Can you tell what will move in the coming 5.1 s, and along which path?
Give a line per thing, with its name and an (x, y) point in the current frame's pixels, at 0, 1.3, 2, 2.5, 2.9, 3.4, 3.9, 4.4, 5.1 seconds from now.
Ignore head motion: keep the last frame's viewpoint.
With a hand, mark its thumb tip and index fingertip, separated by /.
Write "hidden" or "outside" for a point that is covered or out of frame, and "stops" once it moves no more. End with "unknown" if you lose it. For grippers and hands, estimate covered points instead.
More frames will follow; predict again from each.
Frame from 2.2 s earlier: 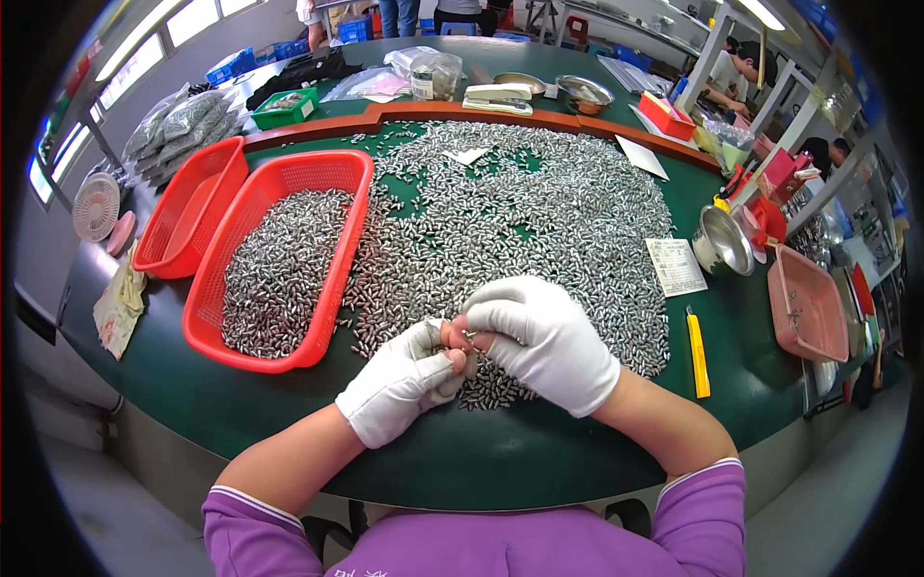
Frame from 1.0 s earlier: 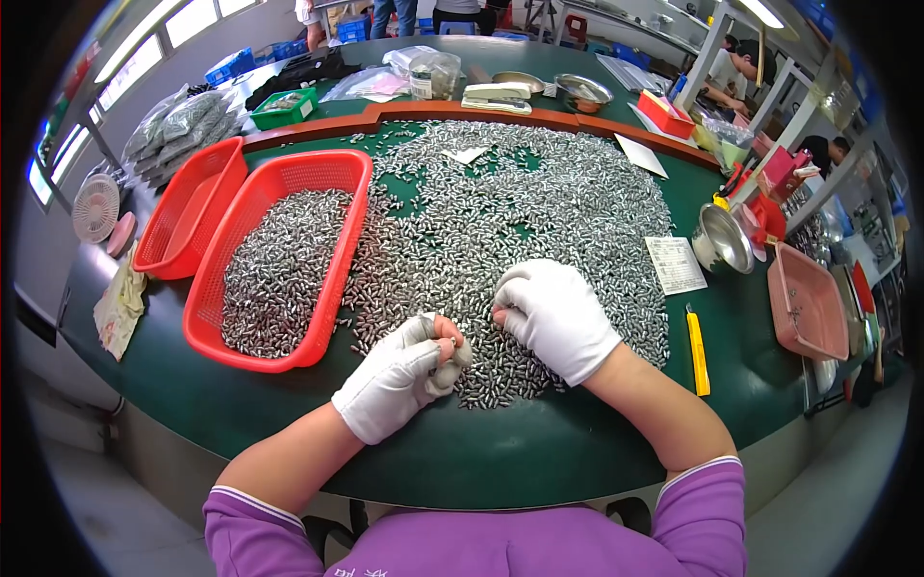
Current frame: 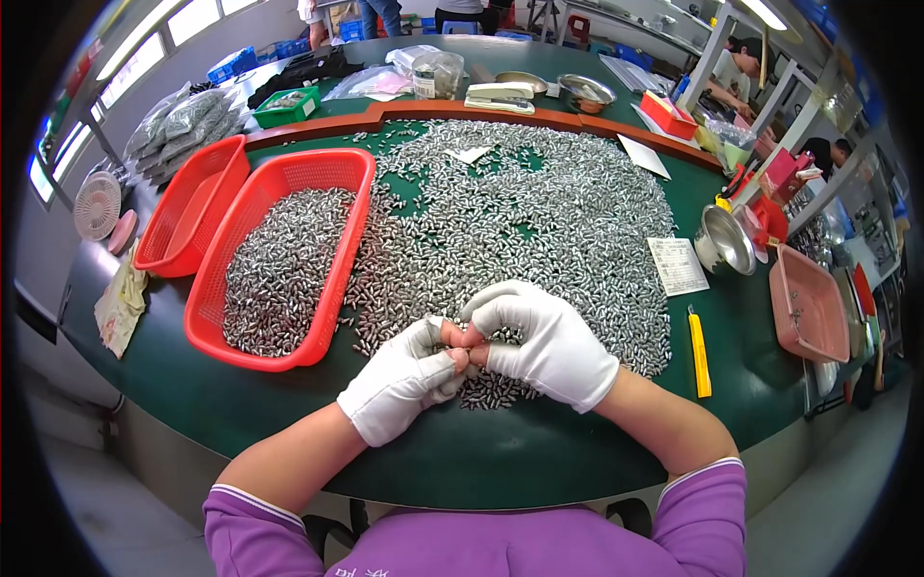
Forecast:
yellow utility knife: (699, 353) (699, 353) (696, 349) (699, 341) (670, 392) (467, 457) (453, 457) (447, 449) (703, 327)
small silver metal piece: (466, 348) (457, 341) (427, 301) (423, 356) (421, 393) (419, 431) (420, 433) (419, 434) hidden
left hand: (465, 352)/(462, 344) (451, 345)/(454, 341) (409, 298)/(416, 303) (283, 273)/(279, 272) (362, 396)/(357, 401) (407, 439)/(404, 433) (408, 436)/(400, 435) (409, 437)/(402, 436) (405, 385)/(402, 377)
right hand: (471, 363)/(475, 340) (500, 334)/(499, 318) (690, 362)/(706, 340) (698, 351)/(706, 340) (670, 407)/(666, 371) (490, 479)/(463, 437) (473, 480)/(449, 441) (471, 474)/(447, 437) (700, 337)/(708, 303)

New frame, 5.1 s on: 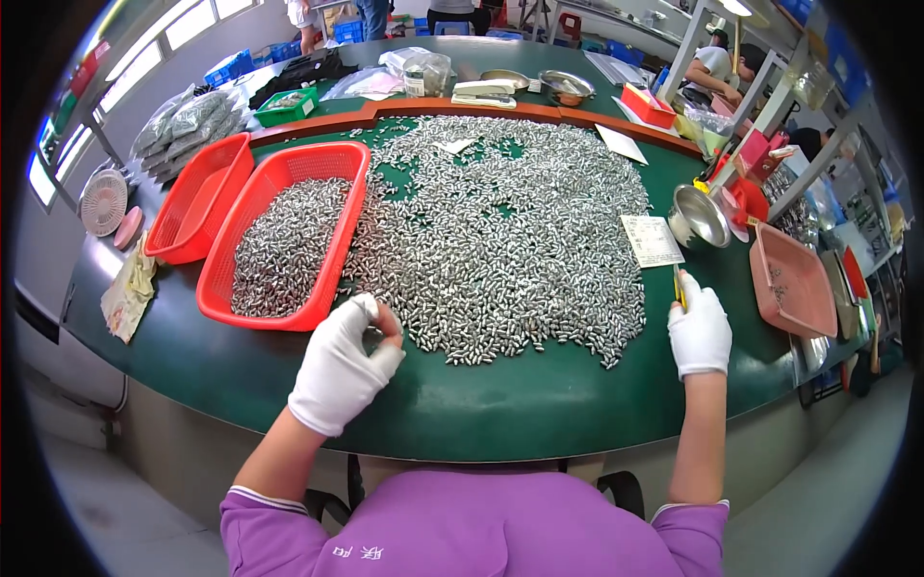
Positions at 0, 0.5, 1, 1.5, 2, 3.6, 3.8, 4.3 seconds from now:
yellow utility knife: (680, 296) (670, 313) stops
left hand: (397, 342)/(394, 333) (428, 281)/(434, 274) (449, 308)/(455, 299) (440, 298)/(443, 297) (434, 295)/(439, 297) (449, 306)/(452, 307) (447, 307)/(456, 308) (453, 317)/(447, 316)
right hand: (678, 306)/(684, 274) (497, 310)/(493, 302) (466, 301)/(464, 293) (464, 307)/(454, 291) (485, 306)/(488, 297) (484, 295)/(474, 274) (486, 304)/(488, 295) (465, 317)/(469, 301)

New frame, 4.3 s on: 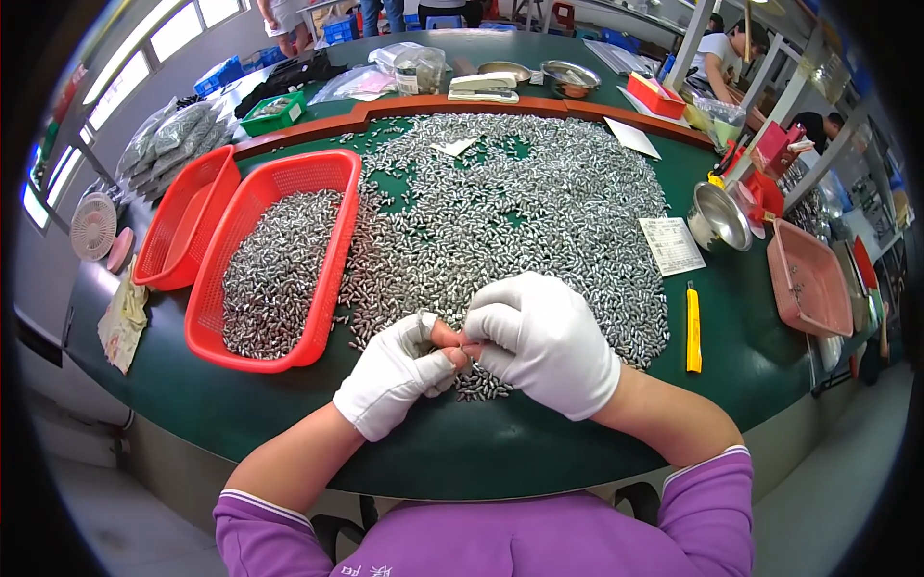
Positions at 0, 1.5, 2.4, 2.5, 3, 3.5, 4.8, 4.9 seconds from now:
left hand: (461, 350)/(454, 347) (457, 344)/(462, 336) (448, 340)/(458, 332) (447, 337)/(456, 330) (440, 329)/(440, 328) (457, 355)/(462, 348) stops
right hand: (475, 351)/(479, 335) (473, 356)/(461, 332) (491, 325)/(489, 312) (494, 325)/(490, 310) (513, 291)/(514, 282) (486, 339)/(484, 325) (474, 347)/(479, 336) (472, 348)/(481, 339)

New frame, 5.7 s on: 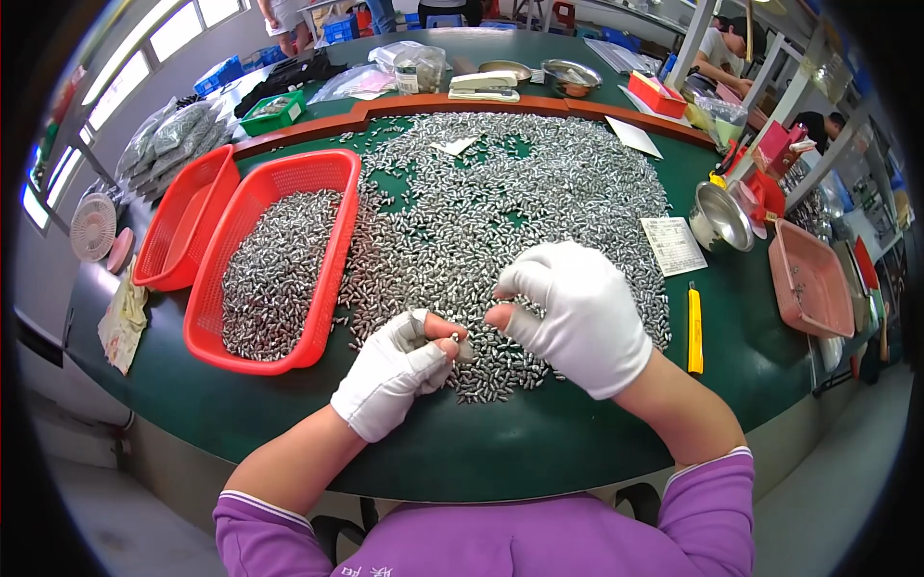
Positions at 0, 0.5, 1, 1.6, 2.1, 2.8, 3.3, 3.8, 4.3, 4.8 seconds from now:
yellow utility knife: (694, 329) (694, 329) (704, 312) (479, 439) (450, 438) (451, 435) (715, 321) (703, 335) stops
small silver metal piece: (455, 338) (438, 330) (427, 375) (416, 420) (419, 415) (419, 420) hidden hidden hidden hidden
left hand: (452, 342)/(453, 333) (432, 338)/(434, 329) (416, 430)/(412, 427) (406, 428)/(408, 415) (408, 423)/(404, 416) (409, 425)/(404, 420) (398, 327)/(396, 322) (408, 302)/(412, 299) (449, 335)/(453, 333) (454, 340)/(459, 340)
right hand: (508, 309)/(511, 291) (633, 266)/(653, 249) (697, 333)/(710, 301) (509, 464)/(483, 425) (478, 463)/(453, 430) (484, 461)/(449, 423) (716, 329)/(723, 297) (489, 326)/(492, 319) (476, 320)/(484, 307) (477, 323)/(464, 299)

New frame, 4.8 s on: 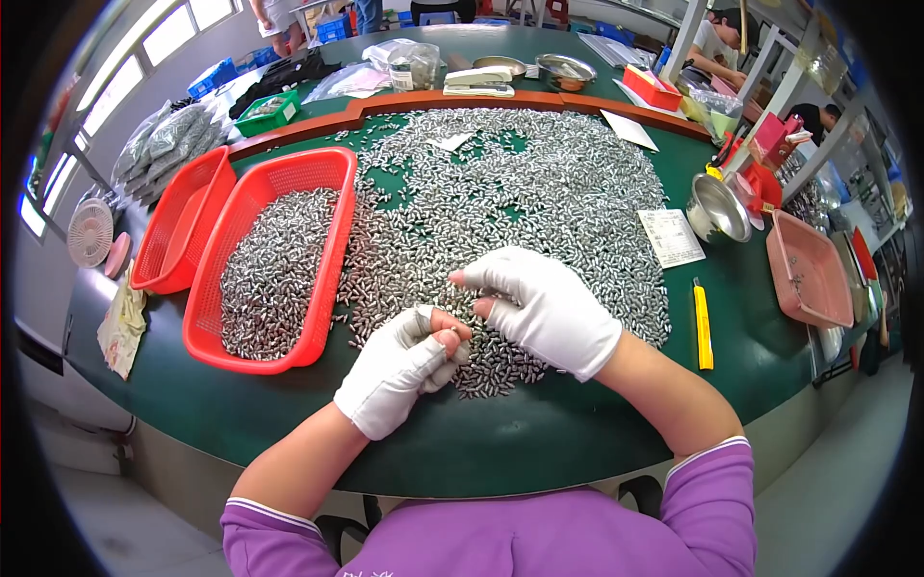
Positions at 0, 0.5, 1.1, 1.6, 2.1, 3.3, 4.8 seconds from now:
right hand: (476, 317)/(462, 293) (490, 310)/(497, 302) (482, 311)/(482, 299) (486, 311)/(477, 284) (509, 310)/(511, 297) (493, 313)/(496, 300) (477, 320)/(477, 306)

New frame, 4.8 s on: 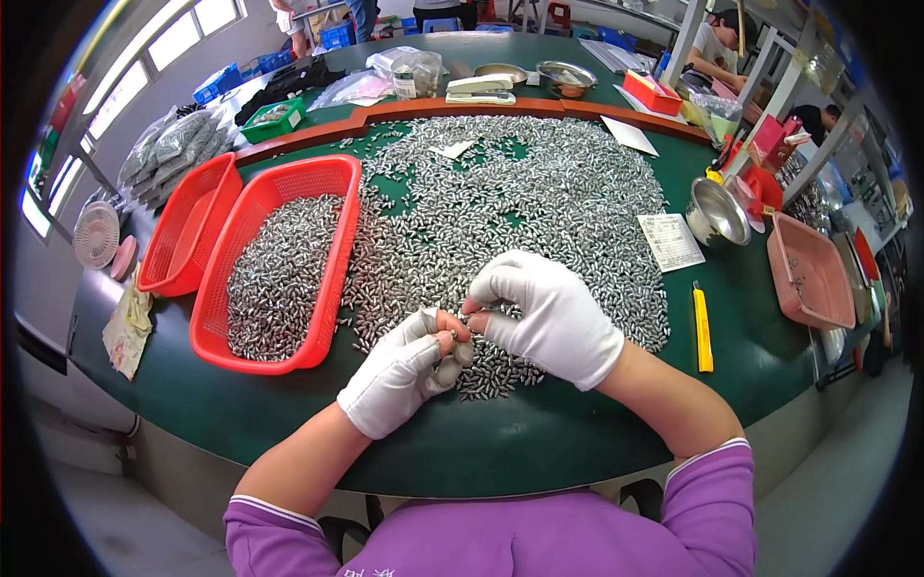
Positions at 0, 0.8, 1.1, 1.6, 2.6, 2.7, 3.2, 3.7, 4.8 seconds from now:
right hand: (479, 323)/(479, 309) (491, 323)/(495, 313) (490, 307)/(492, 300) (483, 317)/(477, 305) (469, 345)/(462, 326) (473, 336)/(460, 310) (493, 319)/(501, 311) (479, 308)/(477, 296) (492, 316)/(494, 305)

